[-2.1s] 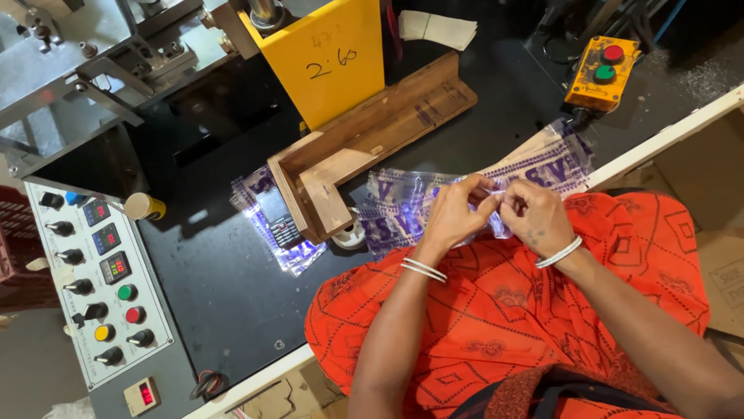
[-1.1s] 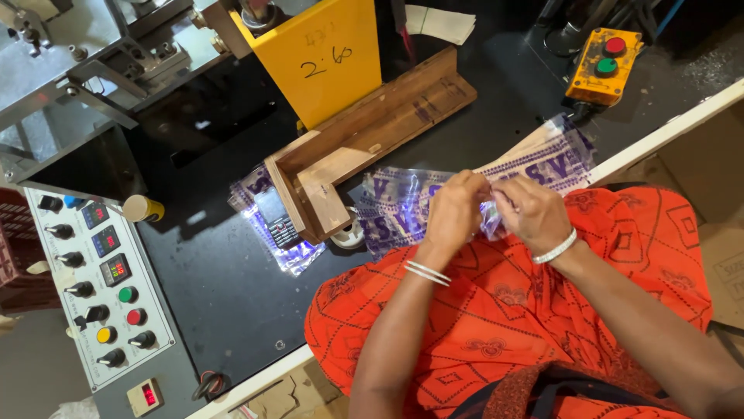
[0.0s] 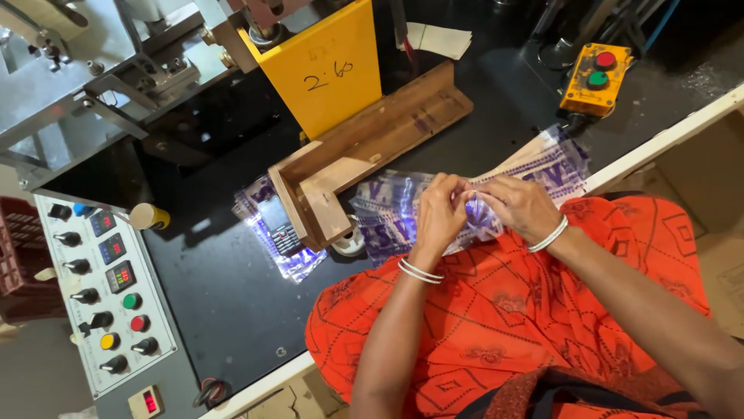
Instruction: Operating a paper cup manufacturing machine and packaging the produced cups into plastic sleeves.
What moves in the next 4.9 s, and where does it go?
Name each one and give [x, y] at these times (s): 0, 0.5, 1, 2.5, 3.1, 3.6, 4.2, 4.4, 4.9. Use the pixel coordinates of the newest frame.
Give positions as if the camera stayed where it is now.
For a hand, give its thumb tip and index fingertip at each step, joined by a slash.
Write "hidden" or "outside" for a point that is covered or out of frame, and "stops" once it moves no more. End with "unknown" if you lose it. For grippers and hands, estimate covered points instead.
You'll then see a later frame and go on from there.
clear plastic sleeve with purple print: [428, 209] [449, 178] [451, 206] [510, 202] [518, 190] [521, 181] [509, 167] [518, 172] [544, 189]
stack of yellow paper cups: hidden hidden hidden outside outside outside outside outside [404, 122]
left hand: [470, 191]/[467, 189] [426, 170]/[426, 173] [409, 180]/[409, 183] [424, 174]/[419, 175] [421, 176]/[414, 174] [419, 173]/[413, 172] [418, 171]/[412, 172] [420, 170]/[413, 170] [426, 188]/[424, 182]
right hand: [480, 197]/[479, 188] [499, 186]/[491, 198] [480, 211]/[474, 198] [487, 177]/[488, 162] [493, 107]/[492, 97] outside outside outside [411, 149]/[396, 150]

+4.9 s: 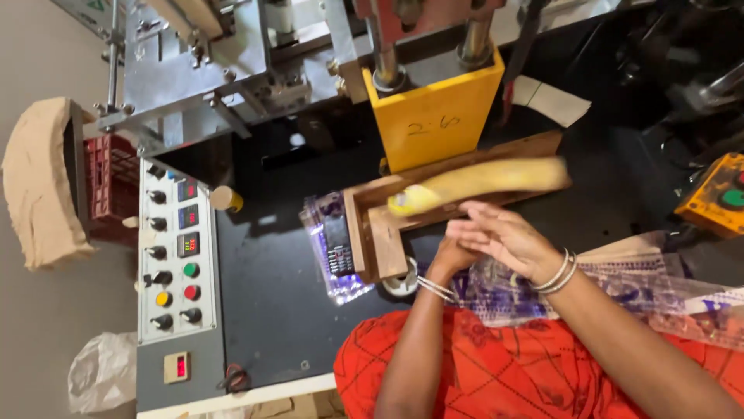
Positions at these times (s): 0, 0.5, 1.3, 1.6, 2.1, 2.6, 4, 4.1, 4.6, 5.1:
clear plastic sleeve with purple print: [616, 293] [620, 298] [571, 292] stops
stack of yellow paper cups: [479, 184] [429, 192] [420, 171] [429, 168] [481, 276] outside outside outside outside outside
stack of yellow paper cups: hidden hidden hidden hidden hidden hidden [713, 368] outside [638, 417] [634, 399]
left hand: [483, 246]/[484, 240] [500, 249]/[495, 241] [386, 190]/[365, 181] [389, 191]/[368, 177] [429, 229]/[423, 216] outside/[594, 384] outside/[591, 402] outside/[597, 412] outside/[606, 418] outside/[594, 414]
right hand: [478, 214]/[463, 209] [500, 202]/[506, 180] [497, 215]/[503, 187] [475, 188]/[470, 144] [514, 338]/[519, 299] outside/[639, 335] [725, 407]/[719, 323] outside/[617, 362] outside/[622, 358] outside/[609, 330]

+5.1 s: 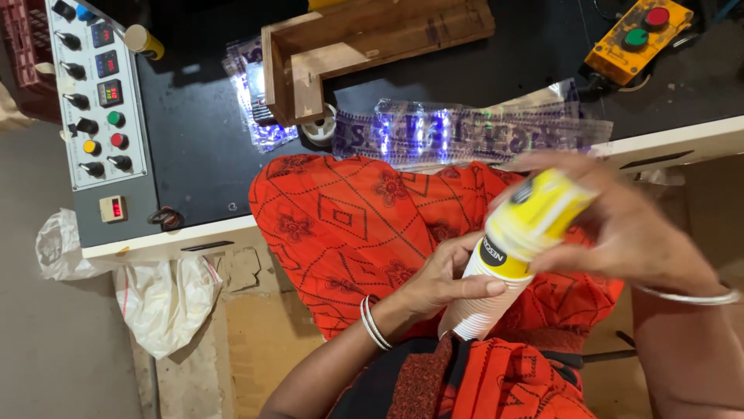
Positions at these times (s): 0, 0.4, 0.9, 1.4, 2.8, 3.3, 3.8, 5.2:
stack of yellow paper cups: [488, 285] [491, 273] [489, 273] [485, 286] [493, 266] [489, 272] [486, 283] [494, 268]
stack of yellow paper cups: [541, 213] [602, 172] [657, 161] [528, 210] [626, 165] [651, 156] [545, 194] [618, 161]
left hand: [496, 288]/[515, 247] [496, 279]/[518, 237] [489, 278]/[505, 233] [495, 277]/[505, 229] [502, 276]/[508, 220] [496, 282]/[491, 232] [501, 278]/[491, 233] [498, 279]/[501, 233]
right hand: [534, 254]/[530, 152] [579, 227]/[607, 104] [637, 201]/[687, 111] [508, 262]/[542, 178] [576, 216]/[666, 153] [598, 197]/[646, 131] [504, 255]/[544, 183] [568, 220]/[654, 137]

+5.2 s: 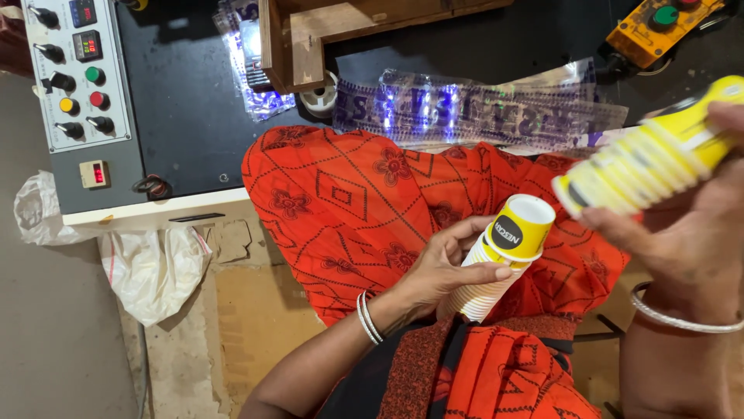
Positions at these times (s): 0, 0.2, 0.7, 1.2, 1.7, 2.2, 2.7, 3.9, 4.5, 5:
stack of yellow paper cups: [499, 260] [485, 280] [499, 258] [497, 269] [485, 279] [493, 268] [490, 278] [489, 273] [493, 274] [479, 268]
stack of yellow paper cups: [649, 154] [546, 201] [653, 158] [662, 156] [561, 184] [641, 145] [596, 168] [578, 165] [501, 17] outside
left hand: [503, 273]/[506, 223] [503, 276]/[507, 223] [503, 275]/[511, 228] [498, 283]/[505, 242] [497, 285]/[504, 232] [494, 285]/[501, 239] [498, 287]/[501, 244] [494, 285]/[502, 248] [493, 286]/[503, 254] [479, 276]/[495, 239]
right hand: [585, 215]/[693, 128] [510, 264]/[555, 174] [587, 223]/[698, 132] [589, 212]/[672, 120] [515, 268]/[561, 178] [583, 206]/[668, 130] [543, 250]/[616, 152] [535, 236]/[593, 138] [502, 92]/[471, 20] outside

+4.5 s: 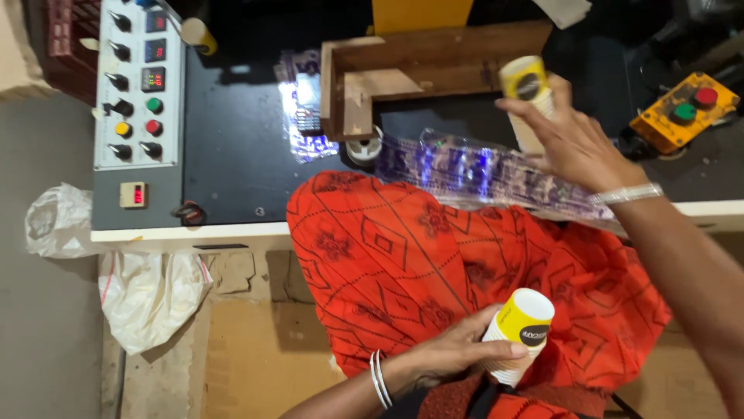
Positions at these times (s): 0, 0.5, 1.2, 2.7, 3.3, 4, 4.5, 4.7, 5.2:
stack of yellow paper cups: [517, 335] [505, 328] [512, 332] [522, 283] [520, 283] [510, 287] [507, 285] [508, 288] [500, 285]
stack of yellow paper cups: [529, 102] [455, 60] [440, 70] [386, 87] stops
short stack of yellow paper cups: hidden hidden hidden hidden [661, 258] [549, 282] [667, 257] [632, 261] [580, 269]
left hand: [520, 348]/[526, 316] [507, 336]/[519, 300] [504, 349]/[518, 318] [533, 324]/[513, 257] [532, 317]/[509, 252] [517, 313]/[505, 256] [522, 318]/[496, 261] [522, 326]/[499, 268] [520, 313]/[491, 258]
right hand: [528, 166]/[505, 104] [512, 83]/[554, 66] [479, 60]/[477, 59] [711, 256]/[729, 223] [695, 292]/[733, 233] [504, 321]/[541, 256] [633, 278]/[695, 228] [593, 282]/[656, 230] [545, 291]/[600, 235]

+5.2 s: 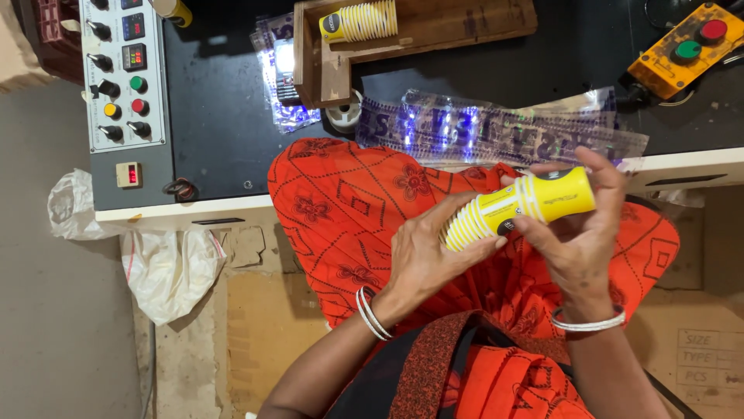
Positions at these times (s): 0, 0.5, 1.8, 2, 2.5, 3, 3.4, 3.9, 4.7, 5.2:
stack of yellow paper cups: [480, 220] [481, 216] [480, 216] [480, 219] [478, 217] [474, 214] [479, 222] [474, 225] [458, 247] [403, 228]
short stack of yellow paper cups: [556, 194] [552, 193] [548, 190] [549, 190] [548, 189] [547, 189] [556, 193] [583, 172] [525, 117] [422, 14]
single yellow paper cup: hidden hidden hidden hidden hidden hidden hidden [529, 197] [457, 194] [457, 194]
left hand: [499, 245]/[473, 196] [495, 240]/[474, 188] [494, 238]/[472, 190] [493, 238]/[471, 192] [493, 239]/[471, 190] [487, 239]/[473, 189] [492, 243]/[470, 189] [488, 249]/[473, 209] [459, 275]/[458, 220] [410, 257]/[402, 203]
right hand: [520, 219]/[578, 158] [516, 215]/[573, 168] [517, 212]/[568, 161] [518, 211]/[568, 159] [514, 206]/[566, 162] [511, 202]/[566, 166] [520, 205]/[578, 164] [545, 198]/[596, 148] [500, 136]/[540, 92] [440, 45]/outside

